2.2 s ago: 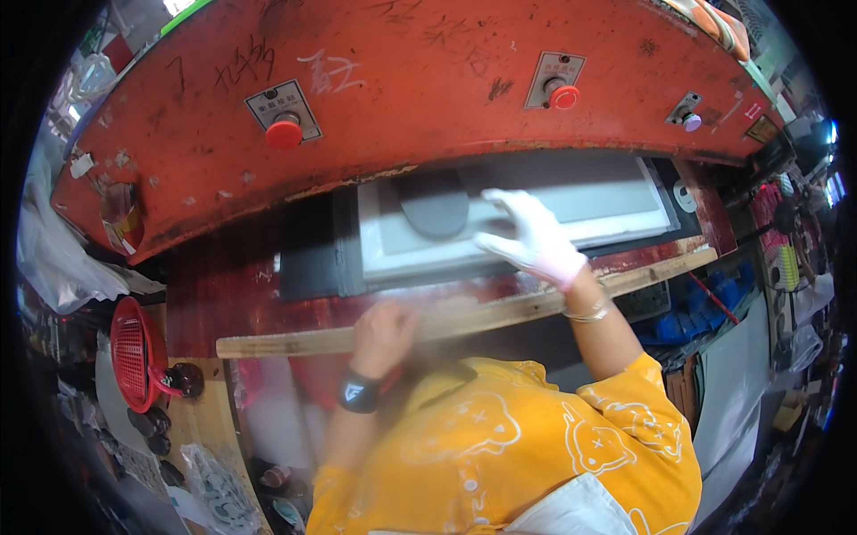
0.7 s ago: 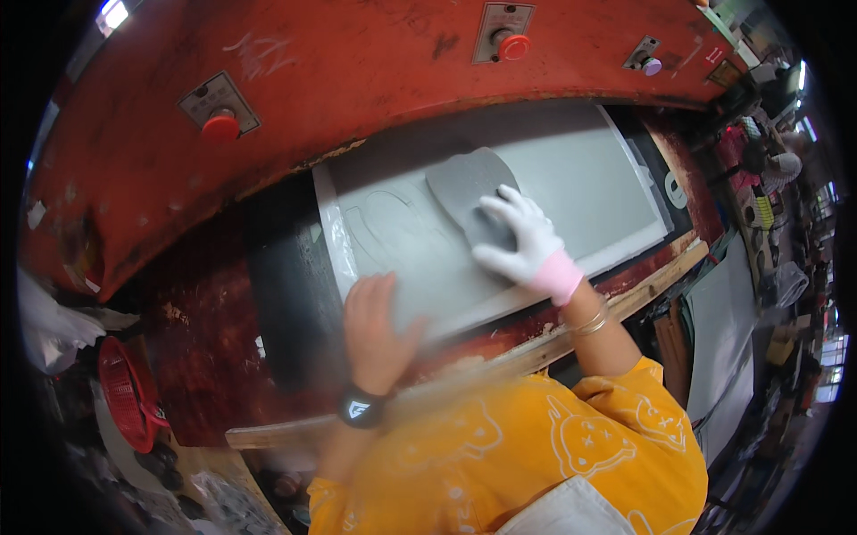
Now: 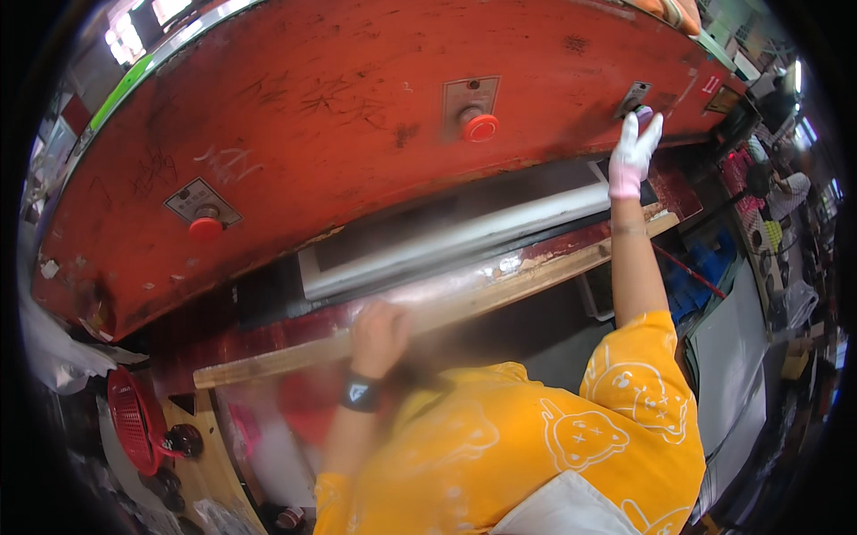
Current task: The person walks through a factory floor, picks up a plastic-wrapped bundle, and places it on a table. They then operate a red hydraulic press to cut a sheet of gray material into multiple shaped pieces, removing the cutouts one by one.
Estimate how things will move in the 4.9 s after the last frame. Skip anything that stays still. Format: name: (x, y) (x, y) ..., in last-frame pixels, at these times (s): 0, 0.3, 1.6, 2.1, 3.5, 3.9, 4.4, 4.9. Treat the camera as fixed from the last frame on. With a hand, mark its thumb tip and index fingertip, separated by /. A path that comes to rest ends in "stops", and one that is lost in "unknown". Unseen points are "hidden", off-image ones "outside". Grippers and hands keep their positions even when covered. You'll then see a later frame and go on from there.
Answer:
dark sole-shaped cutting die: hidden hidden (427, 209) (443, 266) (538, 207) stops
large gray material sheet: (455, 230) (455, 230) (455, 230) (483, 273) (465, 225) stops
red sliding press table with wooden handle: (449, 285) (450, 267) (451, 295) (492, 388) (486, 334) (477, 273) (474, 264) (477, 280)
left hand: (407, 316)/(401, 317) (399, 288)/(392, 292) (402, 310)/(393, 317) (452, 355)/(415, 311) (489, 364)/(484, 353) (455, 300)/(449, 300) (443, 287)/(435, 290) (446, 303)/(438, 310)
right hand: (622, 118)/(653, 117) (634, 135)/(665, 132) (504, 300)/(514, 276) (436, 322)/(438, 268) (578, 170)/(598, 150) (624, 95)/(657, 91) (534, 265)/(536, 254) (537, 280)/(543, 270)

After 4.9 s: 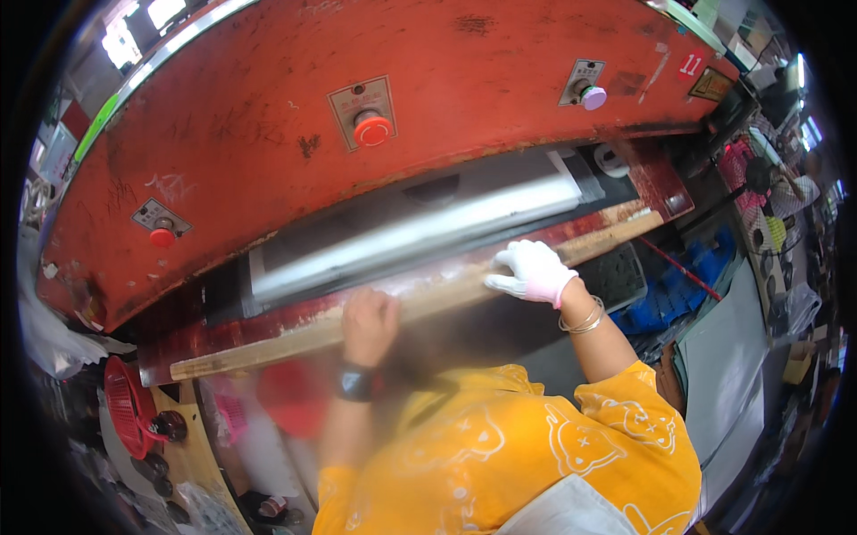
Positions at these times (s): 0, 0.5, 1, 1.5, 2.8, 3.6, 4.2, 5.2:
dark sole-shaped cutting die: (435, 186) (452, 235) (507, 285) (554, 251) hidden (485, 178) (506, 225) (643, 246)
large gray material sheet: (412, 225) (426, 275) (436, 292) (423, 229) (423, 229) (423, 229) (423, 229) (499, 296)
red sliding press table with wooden handle: (428, 278) (478, 405) (478, 405) (478, 405) (445, 272) (437, 289) (497, 398) (497, 398)
left hand: (395, 301)/(387, 308) (434, 341)/(424, 312) (446, 380)/(439, 355) (447, 378)/(440, 356) (412, 279)/(405, 283) (406, 299)/(395, 307) (453, 360)/(448, 320) (555, 373)/(561, 338)
right hand: (492, 279)/(502, 268) (447, 295)/(450, 241) (530, 308)/(518, 252) (560, 283)/(562, 234) (572, 145)/(598, 124) (508, 261)/(513, 253) (503, 281)/(511, 232) (640, 285)/(639, 266)

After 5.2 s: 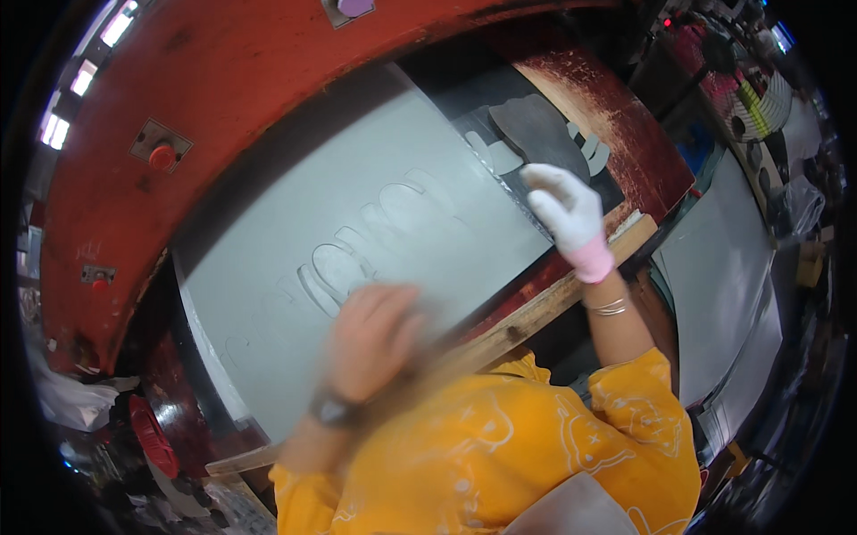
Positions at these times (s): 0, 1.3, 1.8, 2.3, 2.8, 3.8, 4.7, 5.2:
large gray material sheet: (355, 247) (362, 259) (335, 262) (324, 262) (317, 272) (328, 279) (314, 276) (292, 288)
bunch of gray U-shaped cutouts: hidden (271, 139) (365, 314) (342, 292) (323, 250) (232, 188) (346, 353) (303, 341)
left hand: (425, 324)/(418, 283) (193, 125)/(224, 103) (408, 341)/(412, 307) (286, 293)/(339, 249) (293, 227)/(328, 209) (163, 167)/(181, 163) (357, 366)/(351, 335) (280, 345)/(300, 308)
right hand: (531, 194)/(529, 169) (443, 289)/(435, 267) (440, 279)/(432, 253) (413, 302)/(402, 271) (386, 311)/(362, 284) (408, 313)/(396, 314) (407, 306)/(393, 302) (345, 372)/(316, 350)

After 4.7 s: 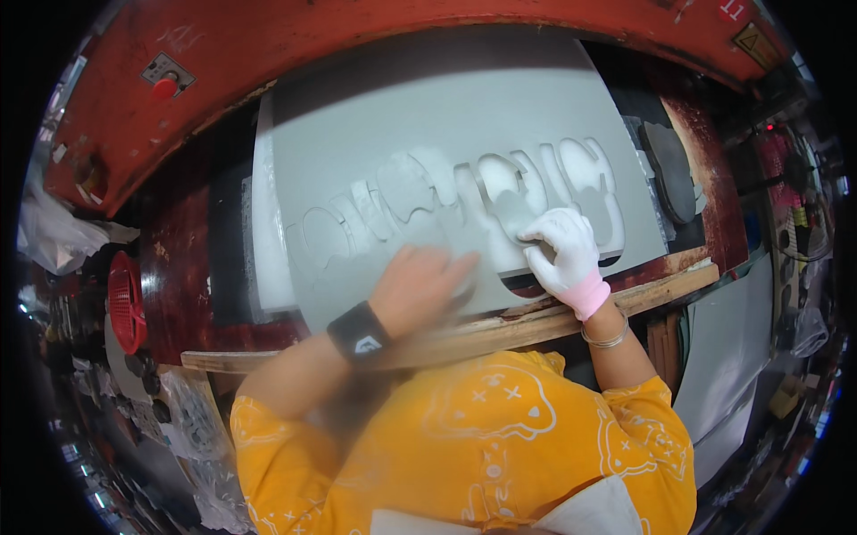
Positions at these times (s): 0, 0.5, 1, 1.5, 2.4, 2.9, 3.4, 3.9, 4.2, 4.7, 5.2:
dark sole-shaped cutting die: (669, 171) (669, 171) (669, 171) (669, 171) (669, 171) (669, 171) (669, 171) (669, 171) (661, 160) (403, 176) (303, 188)
large gray material sheet: (455, 181) (457, 175) (451, 184) (429, 183) (417, 174) (414, 179) (433, 189) (455, 204) (444, 208) (402, 208) (390, 196)
bunch of gray U-shaped cutouts: (449, 274) (423, 240) (293, 75) (359, 284) (182, 165) (214, 266) stops
left hand: (453, 292)/(470, 256) (414, 229)/(441, 202) (241, 27)/(283, 15) (376, 318)/(387, 277) (113, 148)/(155, 129) (259, 294)/(235, 266) (289, 318)/(275, 291) (301, 306)/(283, 284) (313, 290)/(300, 268) (318, 277)/(310, 265) (325, 279)/(317, 270)
right hand: (536, 249)/(529, 239) (462, 290)/(447, 253) (453, 300)/(435, 265) (452, 304)/(433, 264) (388, 317)/(360, 287) (481, 273)/(459, 247) (639, 259)/(636, 249) (650, 205)/(671, 170) (658, 186)/(669, 152) (450, 224)/(458, 148) (327, 235)/(325, 182)

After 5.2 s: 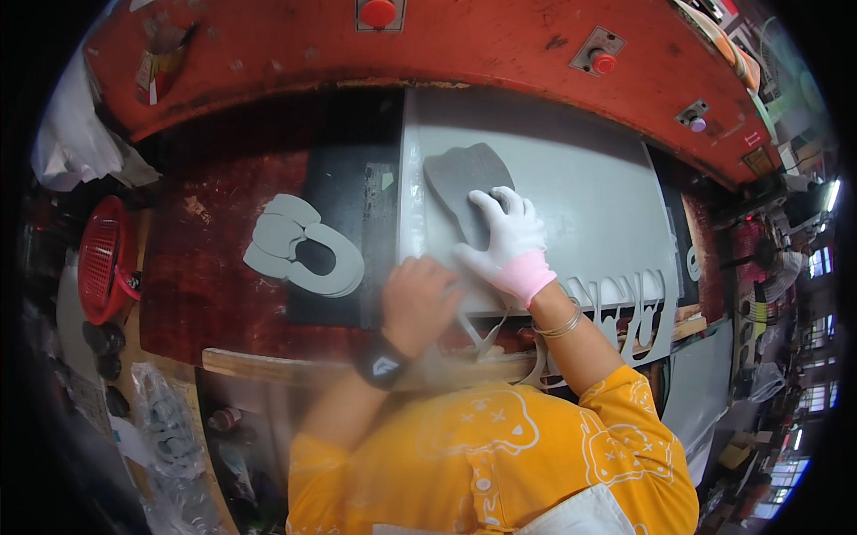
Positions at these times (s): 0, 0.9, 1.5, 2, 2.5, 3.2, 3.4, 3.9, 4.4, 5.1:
dark sole-shaped cutting die: (473, 194) (465, 197) (457, 184) (460, 164) (459, 150) hidden hidden hidden (455, 117) (431, 116)
large gray material sheet: (542, 227) (538, 209) (527, 203) (521, 188) (521, 191) (509, 202) (509, 197) (510, 193) (509, 181) (499, 185)
red sliding press table with wooden handle: (469, 345) (469, 345) (469, 345) (459, 314) (457, 291) (456, 237) (444, 227) (440, 201) (458, 211) (471, 233)
left hand: (457, 291)/(453, 280) (455, 283)/(448, 271) (445, 255)/(437, 244) (428, 263)/(421, 252) (421, 236)/(414, 223) (415, 191)/(408, 180) (425, 187)/(414, 174) (427, 176)/(409, 159) (425, 193)/(408, 173) (441, 143)/(397, 113)
right hand: (467, 247)/(478, 195) (459, 209)/(483, 155) (423, 171)/(445, 125) (502, 184)/(516, 148) (474, 179)/(490, 152) (694, 124)/(714, 130) (688, 141)/(696, 136) (564, 216)/(563, 208) (561, 217)/(566, 216) (433, 154)/(438, 109)

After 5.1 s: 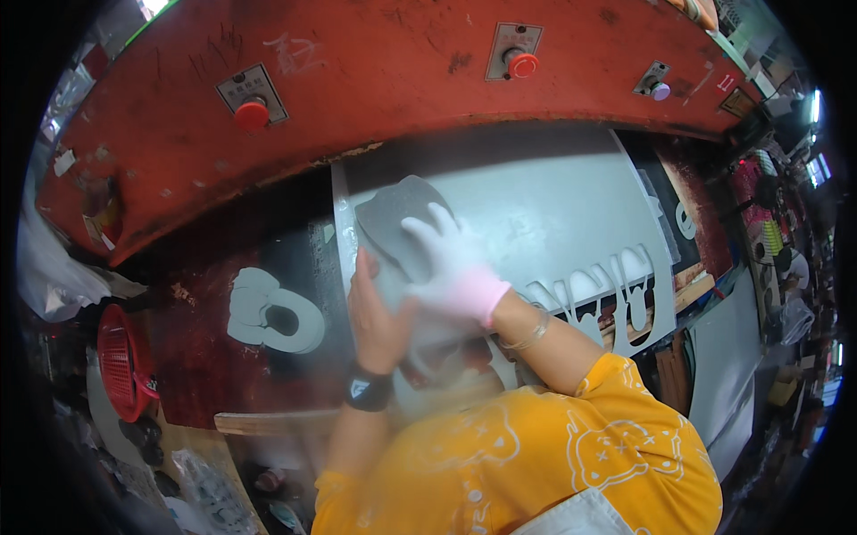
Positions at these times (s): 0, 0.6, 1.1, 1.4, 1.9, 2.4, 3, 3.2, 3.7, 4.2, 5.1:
dark sole-shaped cutting die: (406, 227) (477, 185) (497, 203) (497, 220) hidden hidden (492, 293) (508, 315) (574, 314) (581, 299) hidden
large gray material sheet: (502, 247) (505, 238) (495, 234) (495, 234) (495, 234) (501, 247) (522, 301) (516, 317) (514, 344) (530, 349) (552, 303)
red sliding press table with wooden handle: (475, 368) (475, 368) (475, 340) (489, 339) (511, 352) (528, 381) (559, 499) (559, 499) (559, 499) (569, 463) (587, 367)
left hand: (422, 293)/(362, 247) (430, 282)/(405, 252) (406, 324)/(404, 322) (467, 354)/(457, 357) (458, 345)/(446, 347) (451, 343)/(441, 342) (478, 409)/(470, 397) (475, 414)/(471, 396) (478, 431)/(473, 414) (507, 432)/(505, 429) (478, 330)/(468, 335)
right hand: (416, 288)/(413, 221) (478, 235)/(480, 194) (527, 191)/(544, 154) (724, 148)/(739, 153) (596, 315)/(603, 297) (557, 336)/(568, 313) (478, 336)/(493, 284) (511, 370)/(516, 324) (559, 362)/(572, 329) (624, 282)/(636, 258) (588, 322)/(595, 303)

